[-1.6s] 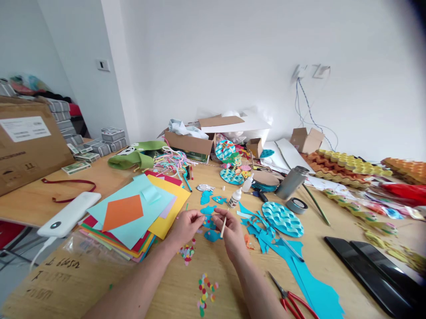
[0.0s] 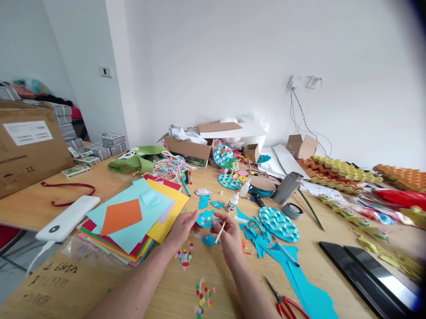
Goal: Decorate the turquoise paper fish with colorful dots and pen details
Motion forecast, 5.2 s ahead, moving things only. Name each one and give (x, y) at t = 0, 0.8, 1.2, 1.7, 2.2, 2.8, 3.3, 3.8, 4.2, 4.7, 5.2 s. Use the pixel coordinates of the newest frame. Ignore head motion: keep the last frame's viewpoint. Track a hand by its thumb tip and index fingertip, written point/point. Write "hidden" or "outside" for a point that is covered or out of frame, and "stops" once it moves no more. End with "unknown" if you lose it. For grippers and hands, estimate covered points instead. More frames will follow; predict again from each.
wooden stick: (222, 229) (246, 236) (240, 236) (230, 227) (238, 225) (234, 241) (232, 244) (241, 238) (225, 253) (225, 253) (217, 256)
turquoise paper fish with colorful dots: (206, 219) (216, 227) stops
left hand: (200, 212)/(200, 227) (203, 222)/(201, 231) (204, 222)/(202, 233) (201, 216)/(202, 216) (192, 214)/(195, 208) (203, 229)/(204, 218) (197, 225)/(202, 213) (204, 235)/(207, 242) (204, 236)/(206, 243) (202, 234)/(206, 240) (197, 237)/(199, 245)
right hand: (212, 219)/(214, 216) (244, 214)/(235, 224) (237, 213)/(232, 223) (223, 217)/(225, 217) (234, 215)/(233, 220) (228, 221)/(223, 226) (227, 224)/(222, 229) (231, 217)/(226, 224) (217, 234)/(217, 246) (217, 235)/(217, 246) (215, 242)/(207, 244)

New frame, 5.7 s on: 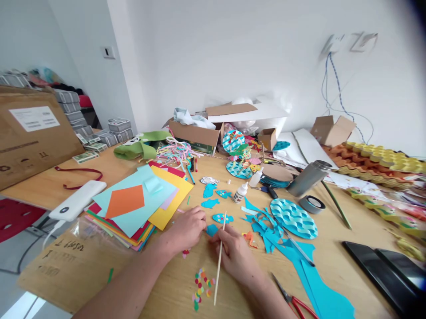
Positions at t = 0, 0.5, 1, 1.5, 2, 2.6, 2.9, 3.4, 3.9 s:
wooden stick: (220, 257) (231, 254) (238, 246) (225, 249) (234, 241) (240, 241) (240, 241) (237, 244) (237, 244)
left hand: (202, 226)/(204, 233) (203, 225)/(206, 231) (202, 225)/(206, 231) (200, 224)/(208, 231) (206, 218)/(209, 206) (203, 214)/(205, 210) (205, 201)/(203, 201) (209, 197)/(207, 198) (207, 197)/(206, 195)
right hand: (222, 244)/(212, 247) (226, 243)/(217, 246) (233, 232)/(224, 235) (226, 237)/(215, 236) (234, 231)/(223, 230) (239, 230)/(228, 228) (240, 230)/(230, 229) (237, 231)/(227, 232) (237, 231)/(227, 233)

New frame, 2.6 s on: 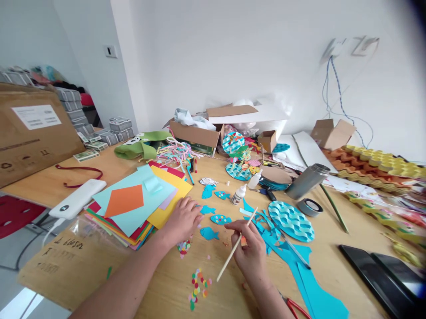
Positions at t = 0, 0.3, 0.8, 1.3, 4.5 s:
plain turquoise paper fish: (208, 191) (208, 191) (208, 191) (209, 194) (212, 228)
left hand: (201, 216)/(203, 212) (204, 203)/(202, 203) (208, 199)/(206, 200) (206, 199)/(205, 197) (208, 226)/(206, 215)
right hand: (237, 233)/(226, 230) (238, 233)/(228, 231) (234, 234)/(225, 234) (235, 234)/(225, 235) (224, 225)/(224, 219)

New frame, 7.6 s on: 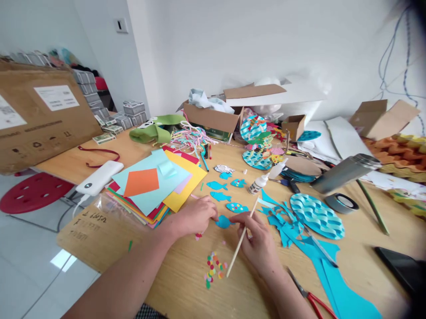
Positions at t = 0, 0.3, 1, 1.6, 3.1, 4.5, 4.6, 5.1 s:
wooden stick: (243, 235) (251, 236) (255, 241) (254, 240) (293, 233) (286, 217) (284, 215) (292, 204)
white glue bottle: (259, 183) (259, 183) (259, 183) (259, 183) (259, 183) (263, 203) (262, 202) (269, 201)
left hand: (206, 217)/(219, 223) (201, 199)/(213, 201) (201, 232)/(213, 208) (200, 221)/(210, 220) (216, 224)/(218, 227) (211, 227)/(224, 231) (212, 228)/(224, 232) (209, 225)/(224, 231)
right hand: (241, 224)/(230, 223) (248, 225)/(237, 223) (248, 226)/(238, 223) (248, 227)/(238, 224) (277, 201)/(271, 202) (262, 202)/(269, 202) (261, 203)/(267, 202) (277, 201)/(277, 200)

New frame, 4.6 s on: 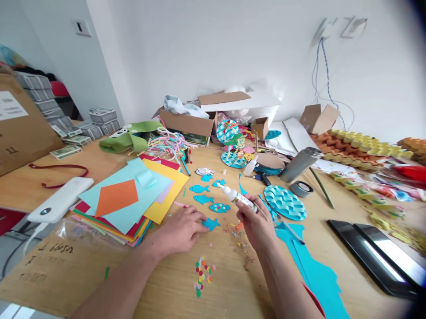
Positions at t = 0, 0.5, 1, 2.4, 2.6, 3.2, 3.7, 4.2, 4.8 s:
wooden stick: (258, 208) (263, 197) (266, 194) (233, 204) stops
white glue bottle: (240, 199) (246, 197) (249, 199) (227, 216) stops
right hand: (239, 201)/(244, 199) (251, 197)/(252, 195) (246, 200)/(255, 196) (223, 216)/(226, 208) stops

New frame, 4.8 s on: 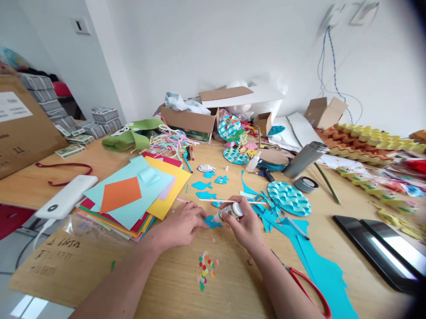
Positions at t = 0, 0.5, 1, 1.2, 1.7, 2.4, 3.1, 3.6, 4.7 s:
right hand: (223, 212)/(226, 206) (225, 211)/(229, 204) (232, 206)/(237, 200) (229, 208)/(234, 201) (227, 209)/(231, 202) (224, 210)/(227, 204) (225, 210)/(228, 204) (228, 207)/(231, 202) (228, 210)/(232, 203)

